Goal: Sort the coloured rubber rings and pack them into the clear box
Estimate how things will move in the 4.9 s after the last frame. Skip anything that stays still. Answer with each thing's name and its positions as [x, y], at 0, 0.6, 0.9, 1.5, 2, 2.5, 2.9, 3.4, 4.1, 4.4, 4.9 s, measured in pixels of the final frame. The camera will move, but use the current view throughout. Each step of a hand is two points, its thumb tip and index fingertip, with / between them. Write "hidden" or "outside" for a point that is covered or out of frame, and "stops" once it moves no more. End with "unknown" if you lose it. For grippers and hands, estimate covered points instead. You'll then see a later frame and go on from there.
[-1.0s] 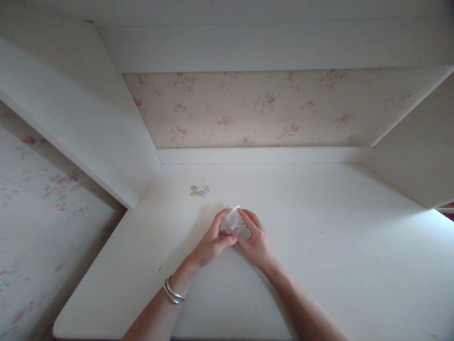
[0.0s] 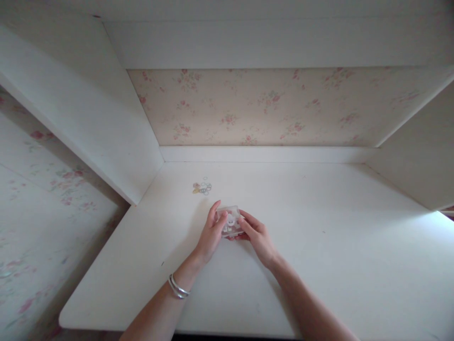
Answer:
small clear plastic box: [230, 221] [234, 218] [239, 213] [239, 213] [331, 211] [326, 212] stops
left hand: [225, 212]/[220, 202] [232, 216]/[230, 207] [233, 218]/[235, 231] [234, 219]/[228, 242] [231, 217]/[219, 236] [234, 220]/[222, 237] [232, 218]/[224, 236] [235, 220]/[234, 242] stops
right hand: [241, 219]/[235, 210] [242, 220]/[242, 206] [248, 215]/[245, 204] [249, 216]/[244, 205] [335, 209]/[335, 205] [341, 212]/[345, 212] [249, 222]/[261, 240] [229, 227]/[235, 248] stops

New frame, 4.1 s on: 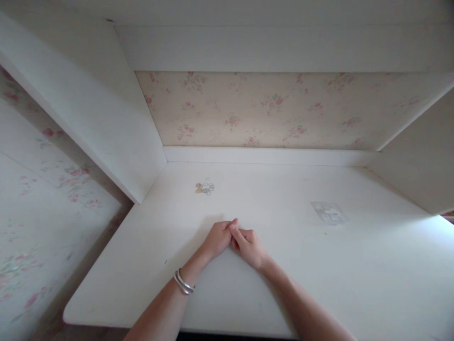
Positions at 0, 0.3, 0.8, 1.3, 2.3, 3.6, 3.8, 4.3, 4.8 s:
left hand: [238, 218]/[236, 242] [238, 219]/[235, 241] [238, 219]/[235, 241] [238, 219]/[235, 241] [238, 219]/[236, 242] [238, 219]/[236, 242] [238, 219]/[235, 241] [224, 200]/[224, 200] [215, 185]/[212, 179]
right hand: [232, 226]/[237, 247] [232, 226]/[237, 248] [232, 226]/[236, 249] [232, 226]/[236, 249] [232, 227]/[236, 249] [232, 226]/[236, 249] [232, 226]/[236, 249] [245, 222]/[245, 243] [242, 221]/[241, 242]

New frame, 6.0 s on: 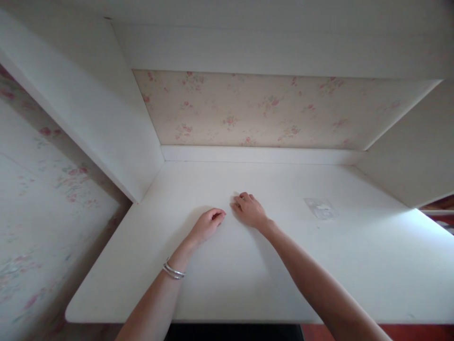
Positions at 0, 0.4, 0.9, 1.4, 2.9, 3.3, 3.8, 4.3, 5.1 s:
left hand: [225, 215]/[227, 216] [224, 216]/[226, 218] [225, 217]/[227, 218] [225, 219]/[228, 219] [236, 206]/[236, 203] [237, 212]/[240, 210] [241, 216]/[242, 217] [239, 216]/[240, 213] [227, 214]/[230, 214]
right hand: [233, 204]/[234, 201] [246, 199]/[242, 200] [247, 209]/[242, 204] [241, 210]/[240, 211] [257, 209]/[252, 206] [257, 209]/[251, 203] [253, 214]/[250, 212] [255, 206]/[253, 205] [265, 219]/[260, 218]

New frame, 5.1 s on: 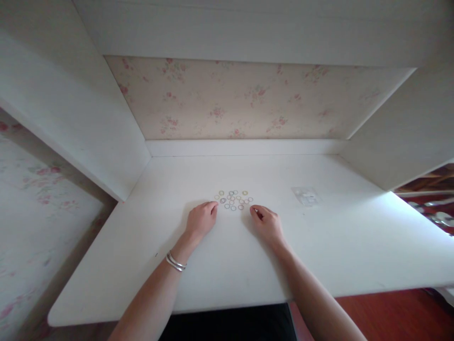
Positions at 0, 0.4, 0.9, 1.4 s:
left hand: [217, 207]/[220, 207] [211, 214]/[214, 215] stops

